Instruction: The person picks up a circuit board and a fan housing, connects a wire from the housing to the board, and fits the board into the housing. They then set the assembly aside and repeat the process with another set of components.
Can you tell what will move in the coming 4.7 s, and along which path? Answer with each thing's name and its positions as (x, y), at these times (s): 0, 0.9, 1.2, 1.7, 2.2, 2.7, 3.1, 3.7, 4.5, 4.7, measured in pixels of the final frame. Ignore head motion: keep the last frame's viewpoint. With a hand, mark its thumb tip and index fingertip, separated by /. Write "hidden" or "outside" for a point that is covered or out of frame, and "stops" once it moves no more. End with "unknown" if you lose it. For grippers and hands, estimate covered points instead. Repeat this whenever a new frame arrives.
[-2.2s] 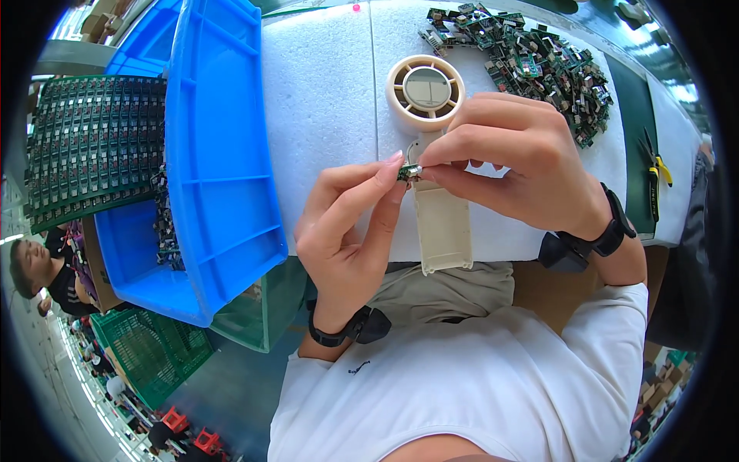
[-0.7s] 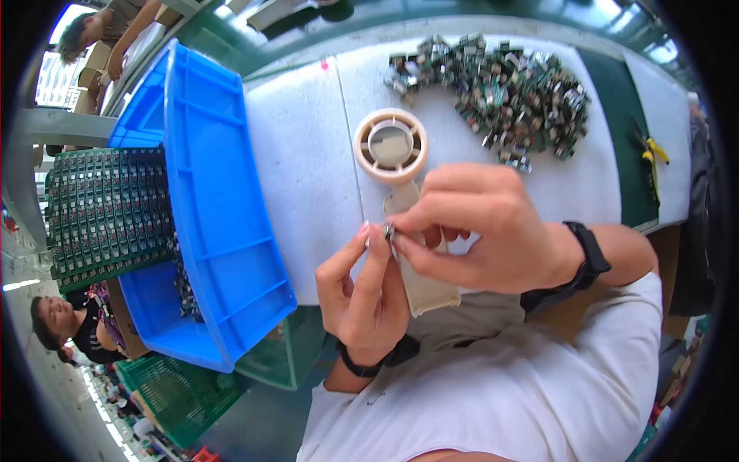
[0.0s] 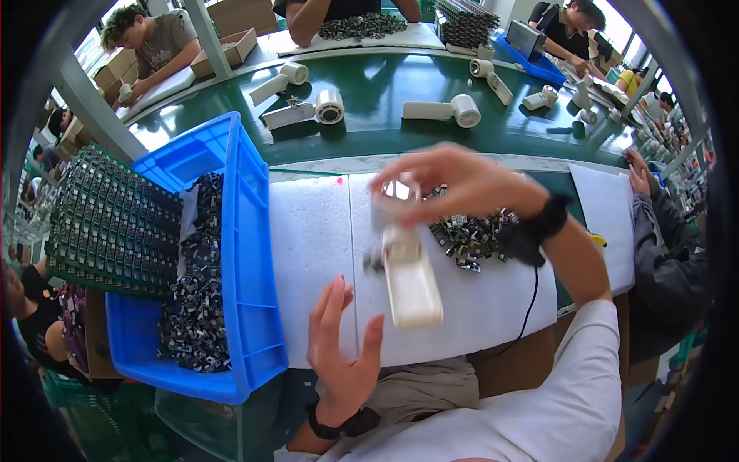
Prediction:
cream handheld fan housing: (404, 248) (426, 82) (426, 82) hidden hidden hidden hidden hidden hidden hidden
cream handheld fan housing: (446, 111) (438, 116) (427, 103) (401, 295) (398, 290) (398, 287) (402, 288) (404, 296) stops
small green circuit board: hidden hidden (419, 290) (332, 307) (374, 318) (348, 300) (356, 295) (371, 307) stops
left hand: (379, 314)/(359, 285) (476, 298)/(482, 271) (433, 312)/(430, 279) (339, 306)/(334, 289) (362, 329)/(359, 298) (355, 311)/(344, 286) (363, 309)/(351, 282) (365, 320)/(365, 293) (370, 322)/(372, 295) (372, 326)/(373, 298)
right hand: (409, 218)/(379, 184) (446, 112)/(454, 98) (452, 126)/(445, 90) (428, 277)/(390, 261) (399, 306)/(379, 301) (390, 298)/(380, 290) (393, 297)/(384, 289) (397, 305)/(391, 299) (393, 307)/(391, 297) (395, 312)/(391, 300)

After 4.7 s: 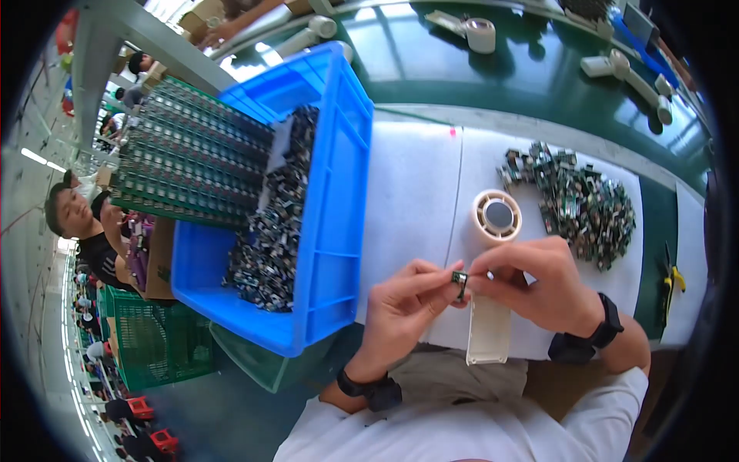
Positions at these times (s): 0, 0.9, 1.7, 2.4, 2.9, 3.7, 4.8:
cream handheld fan housing: (493, 271) (498, 269) (489, 270) (488, 270) (486, 262) (484, 266) (564, 103)
small green circuit board: (460, 281) (469, 271) (462, 278) (463, 278) (457, 270) (459, 278) (533, 83)
left hand: (452, 297)/(461, 267) (461, 286)/(468, 254) (452, 288)/(458, 261) (452, 291)/(459, 264) (448, 282)/(454, 259) (446, 289)/(454, 272) (504, 295)/(504, 249)
right hand: (479, 288)/(480, 275) (491, 296)/(481, 285) (487, 282)/(480, 263) (483, 287)/(481, 271) (482, 277)/(482, 260) (474, 288)/(483, 268) (578, 97)/(572, 71)

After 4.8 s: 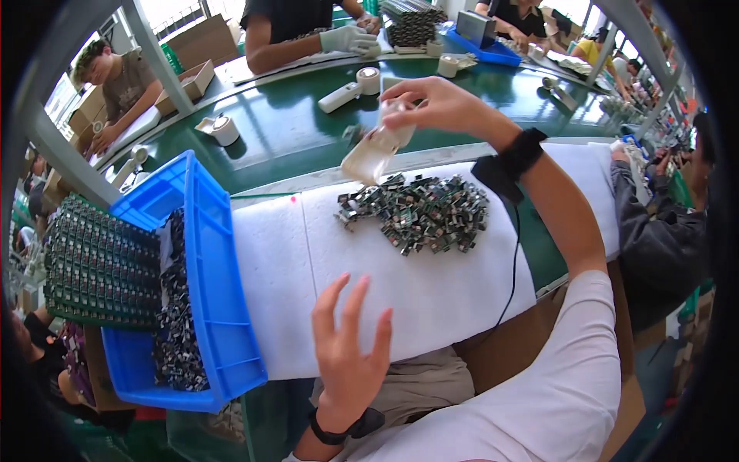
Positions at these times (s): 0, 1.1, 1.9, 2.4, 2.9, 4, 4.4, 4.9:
cream handheld fan housing: (382, 139) (429, 121) (429, 121) (429, 121) (429, 121) (429, 121) (429, 121) hidden
cream handheld fan housing: hidden (411, 89) (314, 215) (351, 263) (381, 312) (350, 315) (345, 317) (343, 312)
small green circuit board: hidden hidden (298, 308) (297, 309) (296, 310) (301, 319) (298, 318) (315, 339)
left hand: (376, 313)/(352, 278) (410, 261)/(411, 241) (299, 325)/(290, 319) (293, 300)/(281, 293) (295, 323)/(285, 312) (300, 331)/(295, 307) (297, 330)/(289, 312) (309, 343)/(303, 330)
right hand: (390, 128)/(386, 107) (411, 100)/(430, 91) (371, 228)/(365, 166) (398, 274)/(379, 217) (409, 293)/(393, 248) (367, 336)/(342, 329) (354, 333)/(335, 328) (339, 331)/(338, 319)

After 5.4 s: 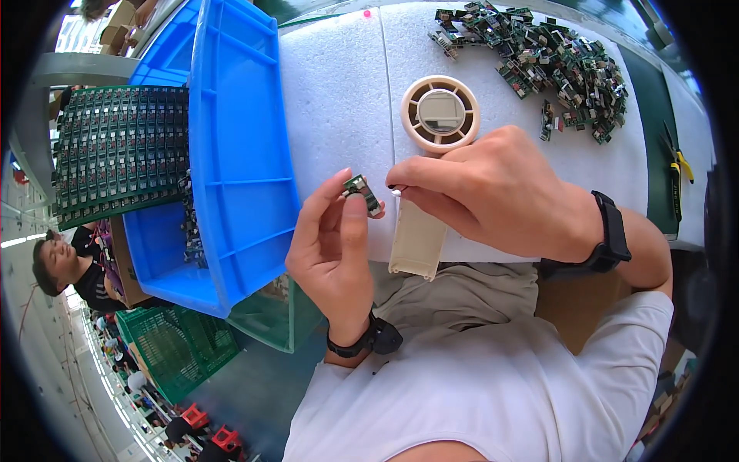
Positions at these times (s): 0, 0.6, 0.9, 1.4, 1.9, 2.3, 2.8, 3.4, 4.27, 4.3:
cream handheld fan housing: (428, 173) (448, 178) (455, 176) (463, 176) (458, 175) (456, 161) (451, 159) (455, 160) (438, 161) (438, 162)
small green circuit board: (361, 192) (397, 193) (411, 195) (422, 196) (418, 196) (420, 174) (416, 170) (417, 170) (382, 178) (382, 180)
left hand: (360, 206)/(342, 177) (392, 208)/(384, 174) (400, 207)/(401, 176) (407, 208)/(416, 174) (407, 214)/(409, 183) (410, 197)/(409, 159) (409, 190)/(403, 156) (409, 191)/(402, 157) (372, 188)/(369, 162) (372, 190)/(368, 164)
right hand: (421, 198)/(413, 182) (432, 203)/(426, 186) (443, 205)/(436, 189) (448, 209)/(444, 186) (448, 204)/(443, 180) (446, 184)/(441, 162) (462, 177)/(443, 168) (467, 172)/(463, 164) (445, 205)/(431, 195) (445, 206)/(431, 196)

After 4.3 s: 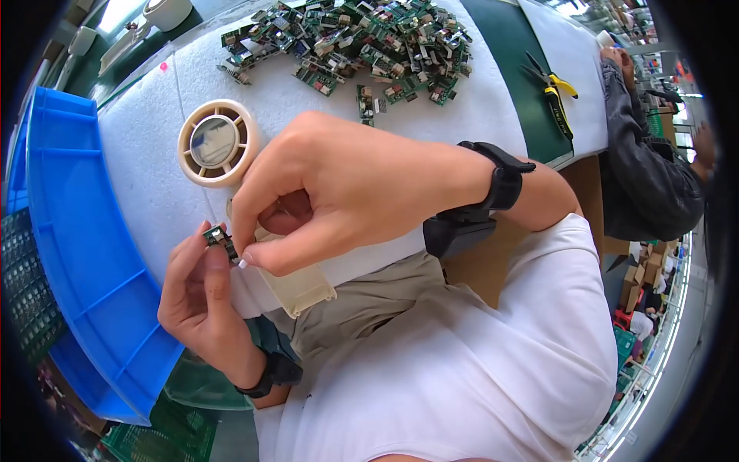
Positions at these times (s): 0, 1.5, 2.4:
cream handheld fan housing: (251, 210) (259, 201) (257, 181)
small green circuit board: (219, 240) (238, 225) (210, 215)
left hand: (214, 254)/(200, 230) (249, 242)/(224, 230) (228, 231)/(185, 214)
right hand: (269, 257)/(258, 247) (255, 223)/(250, 219) (218, 136)/(201, 92)

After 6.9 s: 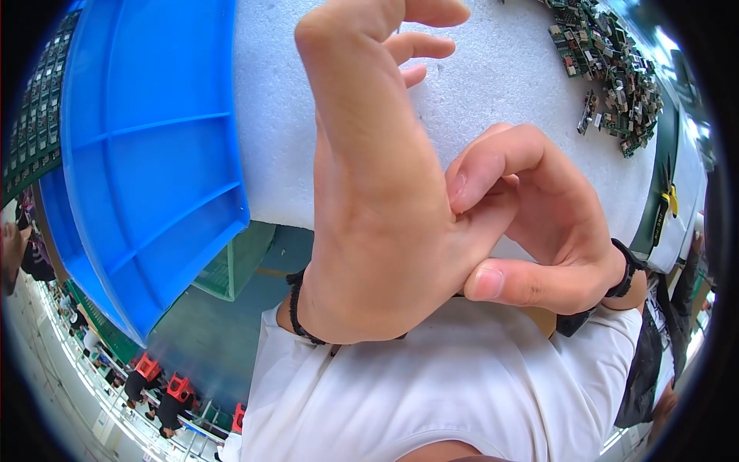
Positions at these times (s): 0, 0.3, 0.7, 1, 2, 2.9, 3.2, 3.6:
cream handheld fan housing: hidden hidden hidden hidden hidden outside hidden (542, 101)
right hand: (476, 316)/(458, 200) (475, 317)/(457, 200) (477, 313)/(455, 197) (479, 302)/(443, 168) (536, 103)/(575, 127) outside unknown

